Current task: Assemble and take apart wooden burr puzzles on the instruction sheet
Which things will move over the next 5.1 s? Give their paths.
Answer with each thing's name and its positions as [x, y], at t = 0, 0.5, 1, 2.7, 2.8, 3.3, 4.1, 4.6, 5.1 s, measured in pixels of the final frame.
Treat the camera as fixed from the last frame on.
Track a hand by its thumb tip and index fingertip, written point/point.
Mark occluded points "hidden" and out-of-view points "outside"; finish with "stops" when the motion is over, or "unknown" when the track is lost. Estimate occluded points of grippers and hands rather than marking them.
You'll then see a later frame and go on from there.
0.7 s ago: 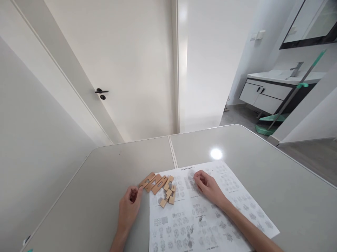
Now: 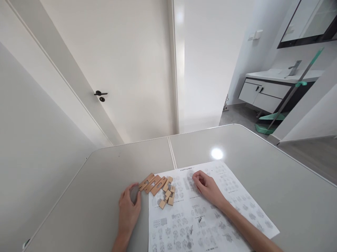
dark flat slotted wooden piece: [146, 181] [149, 182] [152, 178] [179, 219] [189, 214] [181, 192] [183, 182] stops
dark flat slotted wooden piece: [152, 184] [154, 184] [156, 182] [183, 232] [193, 226] [185, 201] [189, 190] stops
dark flat slotted wooden piece: [158, 186] [158, 186] [162, 183] [190, 243] [199, 238] [190, 208] [193, 196] [196, 196] [202, 173]
light notched wooden block: [167, 183] [167, 183] [167, 183] [167, 183] [167, 183] [165, 180] [163, 177] stops
light notched wooden block: [165, 200] [165, 200] [165, 200] [165, 200] [165, 200] [158, 194] [154, 189] stops
light notched wooden block: [172, 196] [172, 196] [172, 196] [172, 196] [172, 196] [163, 193] [160, 186] stops
left hand: [139, 192]/[137, 185] [141, 192]/[143, 183] [158, 184]/[154, 174] [179, 243]/[182, 218] [190, 234]/[191, 210] [186, 207]/[185, 191] [182, 185]/[182, 181] [180, 183]/[181, 189] [180, 183]/[186, 186]
right hand: [194, 177]/[195, 183] [193, 177]/[195, 183] [193, 176]/[195, 182] [193, 177]/[194, 182] [193, 176]/[195, 181] [193, 175]/[194, 180] [193, 206]/[194, 190] [194, 205]/[197, 197] [205, 165]/[196, 172]

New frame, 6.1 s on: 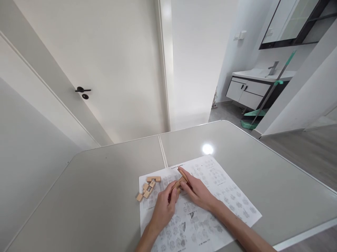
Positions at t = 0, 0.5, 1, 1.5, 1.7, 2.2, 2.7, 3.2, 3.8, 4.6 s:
dark flat slotted wooden piece: [178, 183] [178, 183] [175, 184] [176, 184] [176, 183] [175, 184] [170, 178] [166, 177] [164, 177] [170, 181]
dark flat slotted wooden piece: [178, 191] [178, 191] [178, 191] [178, 191] [178, 191] [178, 191] [178, 191] [180, 191] [183, 176] [190, 173]
dark flat slotted wooden piece: [184, 176] [184, 176] [179, 179] [177, 179] [177, 180] [176, 181] [171, 178] [167, 177] [164, 177] [169, 180]
left hand: [177, 188]/[181, 185] [176, 188]/[180, 185] [175, 186]/[179, 185] [177, 187]/[181, 184] [177, 187]/[181, 185] [178, 187]/[181, 190] [167, 181]/[171, 184] [164, 179]/[168, 185] [161, 179]/[165, 182] [169, 183]/[174, 184]
right hand: [183, 182]/[178, 168] [181, 186]/[179, 167] [181, 186]/[175, 171] [181, 187]/[174, 173] [181, 188]/[173, 174] [181, 188]/[172, 176] [180, 189]/[178, 170] [179, 196]/[181, 192] [186, 175]/[181, 168] [192, 168]/[193, 177]

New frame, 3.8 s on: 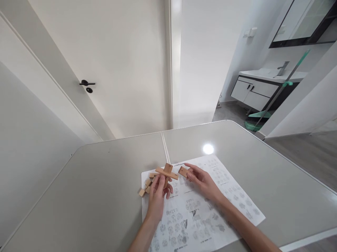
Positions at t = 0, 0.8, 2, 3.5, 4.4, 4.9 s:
dark flat slotted wooden piece: [167, 173] [173, 177] [177, 179] [181, 178] [182, 174] [199, 159]
dark flat slotted wooden piece: [186, 174] [194, 171] [185, 178] [178, 174] [182, 174] [199, 159]
dark flat slotted wooden piece: [167, 174] [172, 176] [174, 177] [181, 174] [182, 174] [200, 159]
left hand: [164, 176]/[168, 179] [172, 179]/[177, 180] [178, 181]/[181, 181] [186, 188]/[186, 185] [175, 180]/[180, 181] [175, 181]/[177, 180]
right hand: [189, 173]/[184, 165] [195, 166]/[196, 175] [192, 174]/[186, 176] [188, 173]/[185, 174] [184, 183]/[184, 187] [200, 161]/[201, 169]

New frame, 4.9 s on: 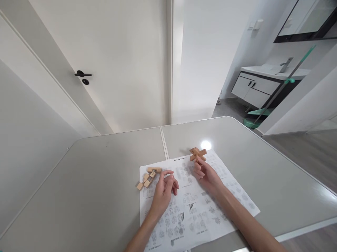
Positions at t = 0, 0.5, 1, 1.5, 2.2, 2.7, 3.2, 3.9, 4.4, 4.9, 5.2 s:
dark flat slotted wooden piece: [197, 155] [207, 154] stops
dark flat slotted wooden piece: [197, 155] [207, 154] stops
dark flat slotted wooden piece: [198, 155] [209, 154] stops
light notched wooden block: [154, 169] [154, 169] [154, 169] [154, 169] [154, 170] [156, 172] [162, 180] [156, 179] [157, 176] [172, 174] [175, 171]
light notched wooden block: [143, 182] [143, 182] [143, 182] [146, 182] [153, 178] [155, 179] [165, 185] [177, 186] stops
light notched wooden block: [150, 179] [150, 179] [150, 179] [152, 180] [160, 181] [162, 182] [168, 189] [170, 192] [174, 181] [180, 171] [182, 168]
left hand: [172, 175]/[174, 175] [174, 176]/[177, 181] [139, 171]/[137, 175] [149, 186]/[146, 182] [155, 188]/[150, 166] [157, 187]/[153, 171] [158, 189]/[162, 181] [154, 186]/[157, 183] [156, 179]/[157, 173] [173, 174]/[172, 170] [179, 175]/[176, 168]
right hand: [198, 157]/[199, 164] [206, 153]/[203, 159] [192, 162]/[193, 169] [191, 163]/[194, 170] [190, 163]/[194, 171] [187, 166]/[191, 172] [176, 192]/[171, 181] [175, 194]/[177, 189] [179, 179]/[180, 179] [181, 178]/[181, 178] [182, 173]/[182, 174]

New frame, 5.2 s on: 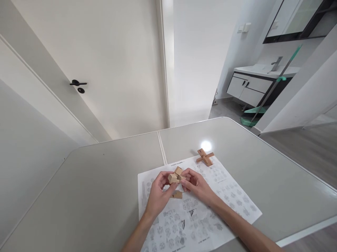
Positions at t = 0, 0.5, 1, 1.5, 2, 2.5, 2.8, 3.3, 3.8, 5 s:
light notched wooden block: [173, 178] [173, 183] [174, 184] [174, 185] [171, 182] [160, 178] [160, 177] stops
light notched wooden block: [176, 195] [176, 195] [176, 195] [176, 195] [176, 195] [176, 195] [176, 195] [172, 187] [172, 188] [176, 187]
light notched wooden block: [180, 175] [177, 183] [177, 182] [176, 183] [178, 183] [178, 176] [179, 173] [179, 178] [182, 182] [176, 181]
left hand: [178, 182]/[175, 174] [180, 195]/[175, 172] [183, 196]/[176, 174] [182, 195]/[175, 176] [177, 190]/[171, 173] [167, 183]/[161, 170] [173, 197]/[169, 188] [170, 188]/[168, 187] [175, 190]/[173, 183] [183, 195]/[174, 176]
right hand: [181, 180]/[181, 180] [180, 184]/[179, 185] [181, 182]/[179, 183] [180, 182]/[179, 182] [183, 179]/[180, 183] [185, 174]/[182, 177] [186, 172]/[184, 176] [186, 175]/[181, 176] [188, 179]/[181, 180] [180, 181]/[180, 181]

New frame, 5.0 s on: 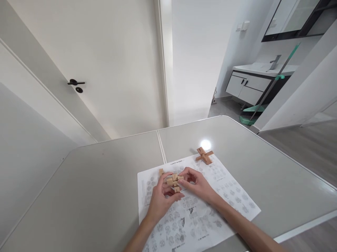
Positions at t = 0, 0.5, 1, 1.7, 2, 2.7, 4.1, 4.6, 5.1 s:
light notched wooden block: [161, 172] [161, 172] [161, 172] [161, 172] [161, 172] [161, 172] [180, 185] [181, 176] [181, 177]
light notched wooden block: [175, 185] [176, 188] [177, 190] [177, 190] [178, 190] [179, 188] [164, 178] [170, 180] [169, 179]
light notched wooden block: [175, 179] [175, 180] [176, 182] [176, 183] [177, 183] [177, 183] [164, 174] [168, 176] [167, 175]
left hand: [183, 193]/[174, 175] [172, 182]/[175, 177] [173, 184]/[176, 181] [176, 185]/[177, 183] [176, 185]/[177, 183] [186, 201]/[179, 178] [170, 181]/[166, 170] [177, 187]/[168, 171] [175, 185]/[166, 170]
right hand: [180, 179]/[180, 179] [180, 180]/[180, 181] [179, 182]/[182, 183] [181, 182]/[181, 183] [181, 183]/[181, 183] [181, 180]/[182, 182] [177, 187]/[177, 186] [183, 173]/[181, 177] [183, 176]/[180, 185]

